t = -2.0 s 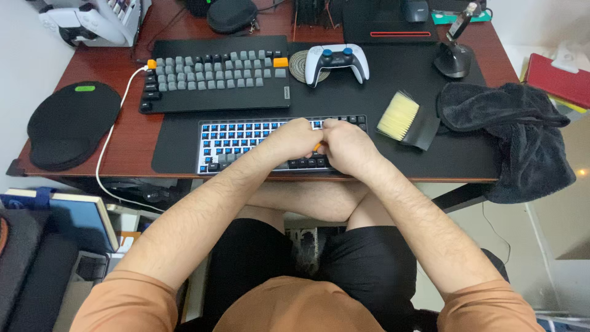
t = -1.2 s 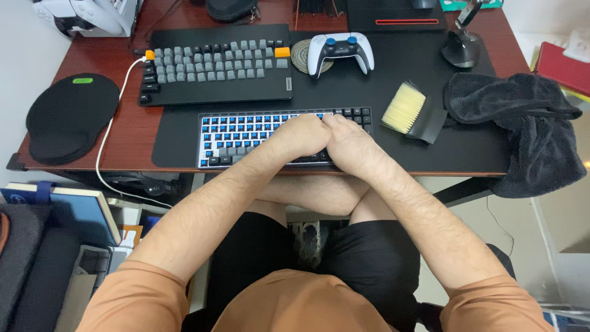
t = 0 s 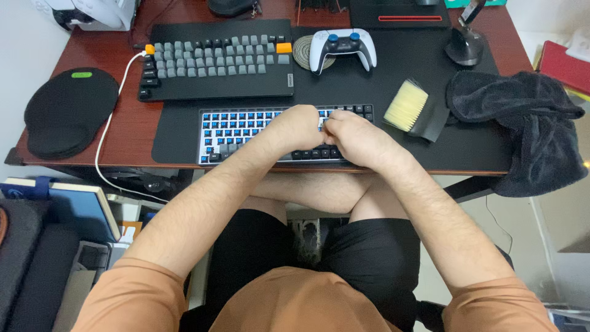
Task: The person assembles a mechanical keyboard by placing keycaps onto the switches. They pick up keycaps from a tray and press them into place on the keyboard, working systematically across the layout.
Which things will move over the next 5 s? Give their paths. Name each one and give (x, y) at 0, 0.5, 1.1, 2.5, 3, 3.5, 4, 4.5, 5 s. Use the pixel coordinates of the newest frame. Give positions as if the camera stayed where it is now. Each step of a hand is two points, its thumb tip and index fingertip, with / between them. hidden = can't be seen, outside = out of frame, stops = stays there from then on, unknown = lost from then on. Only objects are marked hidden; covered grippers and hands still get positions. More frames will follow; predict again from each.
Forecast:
wide orange keycap: hidden (329, 135) (327, 134) (280, 75) stops
small grey keycap: (223, 148) (223, 148) (223, 148) (223, 148) (223, 148) hidden hidden hidden (207, 133)
left hand: (329, 138)/(312, 132) (326, 141)/(316, 133) (326, 140)/(320, 137) (274, 80)/(272, 74) (268, 77)/(266, 65) (208, 143)/(209, 140) (216, 145)/(218, 152) (216, 139)/(222, 153) (201, 125)/(209, 135)
right hand: (329, 139)/(325, 131) (333, 141)/(331, 131) (341, 137)/(333, 130) (287, 79)/(287, 72) (288, 78)/(289, 65) (233, 149)/(232, 137) (226, 155)/(228, 147) (234, 155)/(229, 151) (210, 134)/(209, 129)

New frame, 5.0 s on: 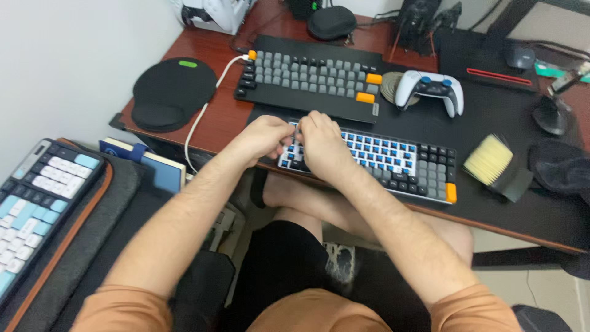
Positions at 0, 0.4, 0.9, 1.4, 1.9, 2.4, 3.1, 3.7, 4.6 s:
small grey keycap: (297, 136) (272, 97) (268, 83) stops
small grey keycap: (315, 155) (315, 155) (315, 155) (315, 155) hidden hidden (314, 133) (286, 89) (275, 86)
left hand: (291, 128)/(293, 138) (266, 93)/(271, 101) (262, 113)/(265, 116) (269, 118)/(272, 122) (312, 154)/(306, 162) (313, 157)/(309, 160) (314, 139)/(310, 145) (268, 97)/(269, 95) (272, 106)/(273, 105)
right hand: (302, 138)/(302, 133) (274, 102)/(276, 96) (271, 87)/(272, 81) (294, 96)/(295, 92) (317, 162)/(318, 158) (322, 166)/(318, 156) (324, 146)/(320, 136) (287, 95)/(290, 87) (291, 92)/(296, 84)

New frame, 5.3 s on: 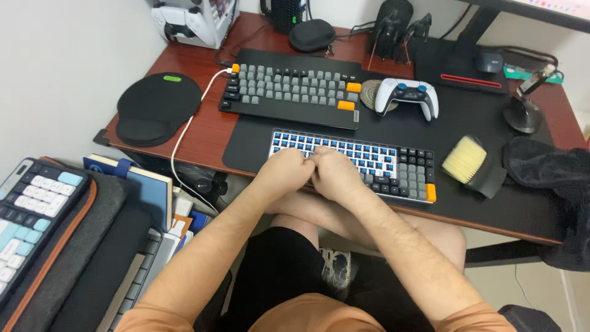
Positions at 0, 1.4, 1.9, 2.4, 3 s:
small grey keycap: hidden (274, 115) (267, 103) stops
left hand: (310, 163)/(301, 170) (267, 113)/(269, 115) (262, 129)/(261, 126) (270, 135)/(274, 136) (318, 165)/(310, 174)
right hand: (313, 169)/(308, 169) (278, 120)/(278, 113) (270, 108)/(271, 103) (310, 129)/(312, 125) (323, 173)/(319, 170)

